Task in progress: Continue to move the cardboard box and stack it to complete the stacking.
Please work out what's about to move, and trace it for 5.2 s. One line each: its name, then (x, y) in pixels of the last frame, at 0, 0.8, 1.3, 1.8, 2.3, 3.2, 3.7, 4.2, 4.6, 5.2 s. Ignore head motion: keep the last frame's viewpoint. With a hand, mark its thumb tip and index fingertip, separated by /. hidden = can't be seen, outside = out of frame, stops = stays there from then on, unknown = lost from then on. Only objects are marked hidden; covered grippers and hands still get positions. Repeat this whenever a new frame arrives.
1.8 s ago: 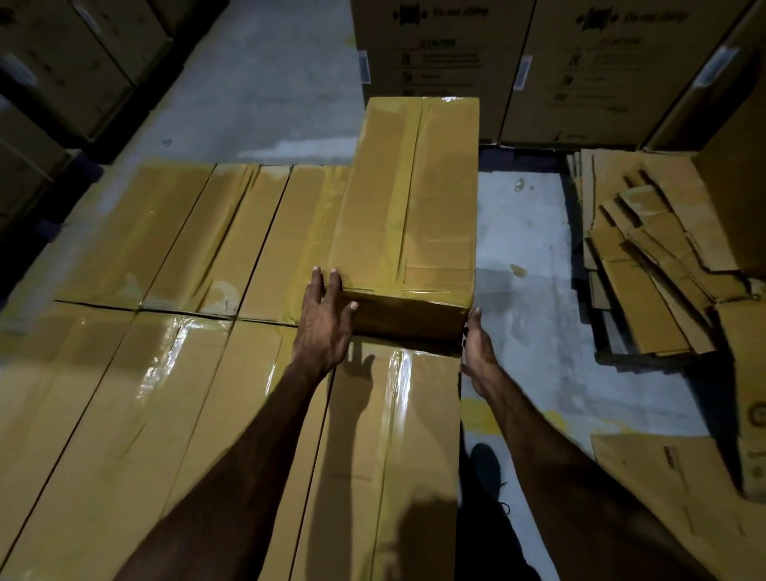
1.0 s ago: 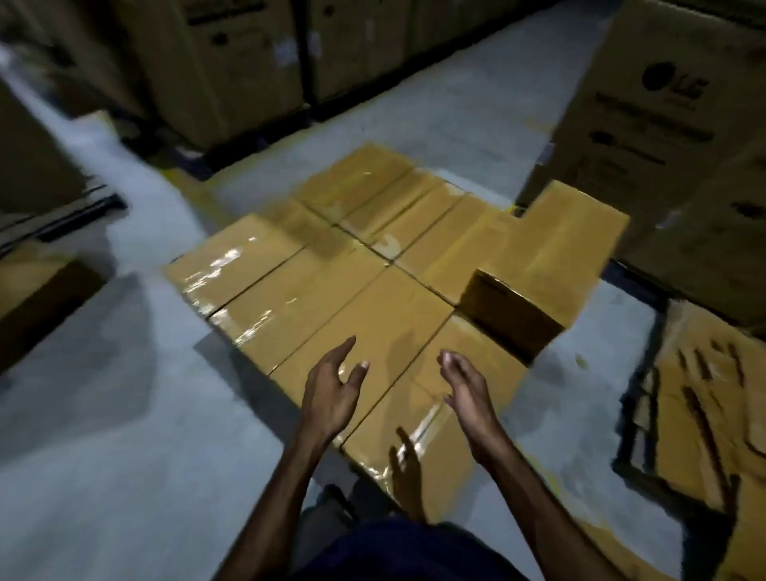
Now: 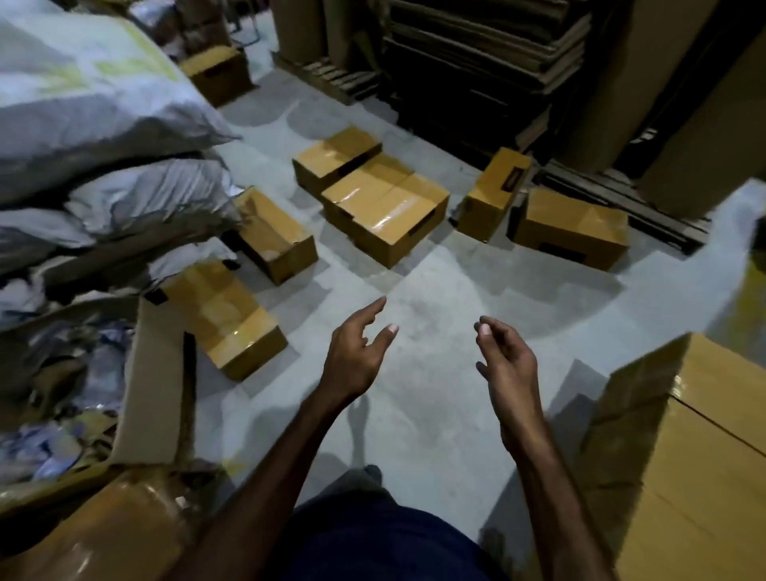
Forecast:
cardboard box with torn patches on top: (224, 316) (224, 316) (224, 316) (224, 316) (225, 310) (308, 295) (441, 297) (529, 385) (705, 494) outside
left hand: (394, 322)/(384, 294) (213, 271)/(202, 264) (193, 269)/(183, 271) (205, 333)/(200, 340) (194, 328)/(194, 329) (250, 213)/(257, 229) (403, 197)/(424, 215) (482, 267)/(520, 275) (656, 342)/(688, 345) outside
right hand: (482, 328)/(482, 316) (269, 224)/(272, 226) (247, 231)/(251, 236) (251, 298)/(261, 300) (244, 297)/(245, 297) (338, 260)/(345, 279) (471, 333)/(460, 334) (475, 465)/(548, 552) outside outside

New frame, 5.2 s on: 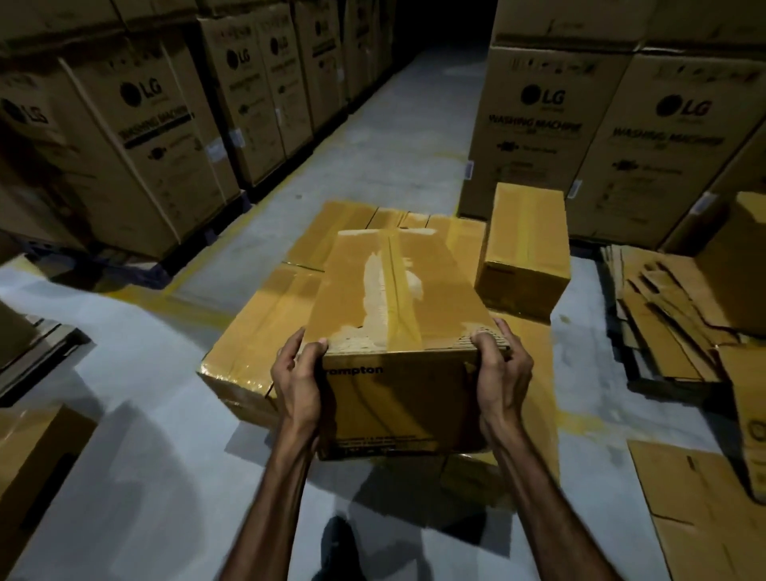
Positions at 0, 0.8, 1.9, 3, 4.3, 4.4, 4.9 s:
cardboard box with torn patches on top: (401, 329) (417, 213) (439, 194) (446, 211) stops
left hand: (322, 339)/(306, 324) (370, 212)/(359, 229) (401, 218)/(400, 207) (405, 247)/(403, 234) (407, 247)/(401, 242) stops
right hand: (480, 333)/(497, 311) (468, 222)/(484, 224) (468, 227)/(482, 218) (465, 248)/(473, 237) (485, 272)/(481, 264) (487, 273)/(482, 264) (495, 274)/(492, 252)

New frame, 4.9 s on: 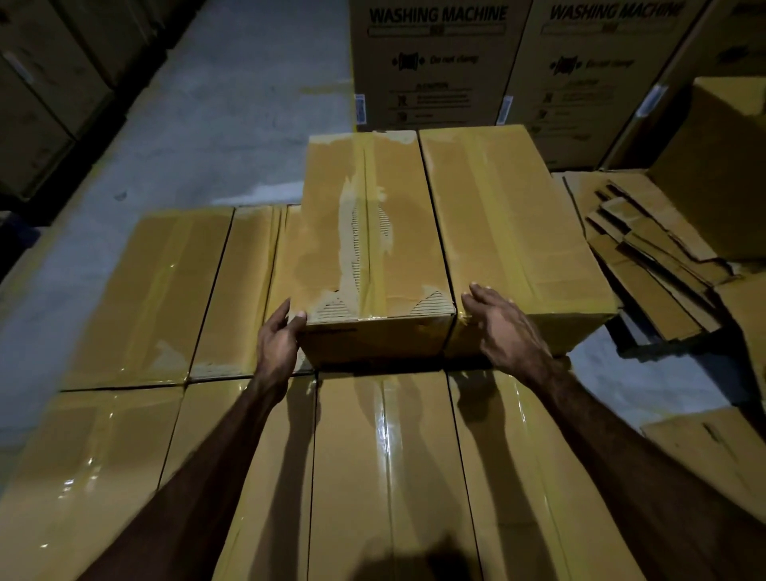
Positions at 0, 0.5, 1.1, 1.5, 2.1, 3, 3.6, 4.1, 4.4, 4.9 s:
left hand: (305, 314)/(290, 300) (304, 317)/(290, 294) (303, 326)/(291, 297) (302, 322)/(292, 290) (298, 326)/(290, 289) (304, 352)/(296, 319) (351, 558)/(305, 450) outside unknown
right hand: (487, 334)/(469, 287) (491, 333)/(469, 291) (490, 334)/(468, 291) (491, 334)/(467, 292) (492, 335)/(467, 293) (475, 345)/(479, 304) (503, 463)/(528, 394) outside unknown

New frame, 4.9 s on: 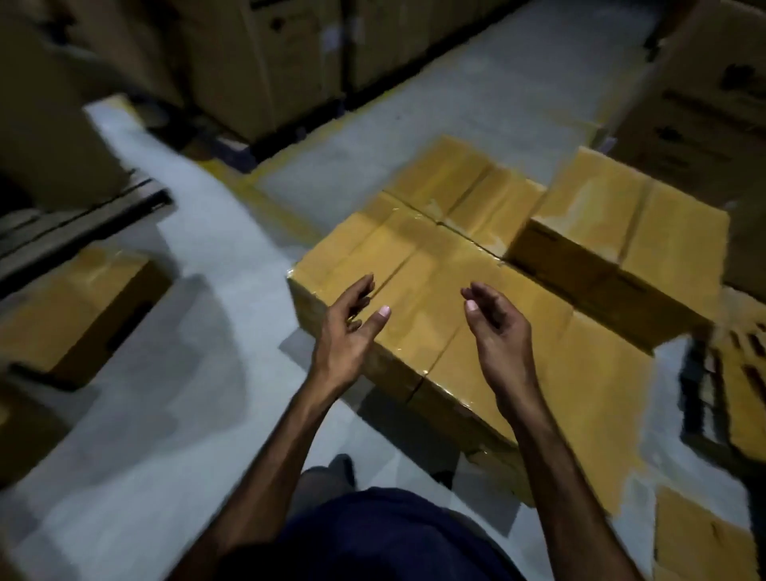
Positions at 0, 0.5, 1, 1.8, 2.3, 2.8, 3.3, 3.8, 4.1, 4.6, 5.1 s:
left hand: (388, 306)/(371, 271) outside outside outside outside outside outside outside unknown
right hand: (470, 304)/(475, 279) outside/(233, 558) outside outside outside outside outside outside unknown

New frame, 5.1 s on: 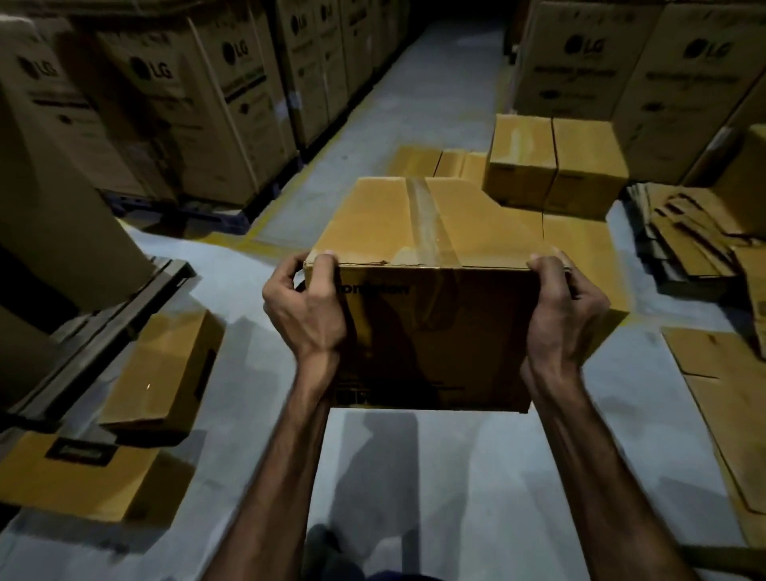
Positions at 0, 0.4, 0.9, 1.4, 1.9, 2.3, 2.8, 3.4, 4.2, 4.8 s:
cardboard box with pale centre strip: (429, 287) (403, 203) (411, 167) (432, 130) (440, 114) (446, 107) (458, 117) (459, 134) (460, 140) (463, 142)
left hand: (322, 251)/(331, 261) (328, 158)/(336, 170) (362, 121)/(366, 132) (390, 94)/(392, 106) (406, 78)/(407, 90) (415, 89)/(412, 99) (424, 136)/(422, 134) (427, 150)/(424, 144) (429, 158)/(426, 155) (430, 159)/(427, 154)
right hand: (540, 255)/(541, 245) (479, 174)/(471, 190) (470, 137)/(462, 149) (479, 93)/(473, 109) (479, 78)/(475, 92) (473, 92)/(484, 94) (479, 122)/(481, 111) (479, 152)/(481, 143) (496, 164)/(494, 158) (500, 171)/(495, 157)

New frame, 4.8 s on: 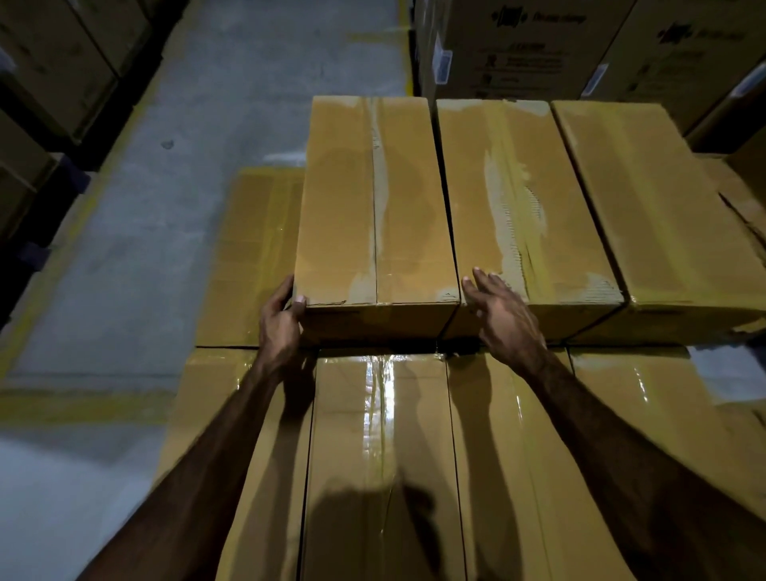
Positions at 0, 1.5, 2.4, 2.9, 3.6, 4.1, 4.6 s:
cardboard box with yellow tape: (658, 216) (658, 216) (658, 216) (658, 216) (663, 220) (664, 220) (680, 223)
left hand: (300, 299)/(291, 275) (303, 303)/(292, 275) (307, 296)/(285, 272) (395, 326)/(396, 286) (464, 309)/(469, 262) (466, 310)/(475, 263) (440, 259)/(423, 228)
right hand: (488, 318)/(470, 274) (473, 322)/(473, 271) (474, 325)/(483, 273) (555, 343)/(576, 301) (642, 343)/(655, 293) (634, 349)/(649, 296) (630, 319)/(631, 300)

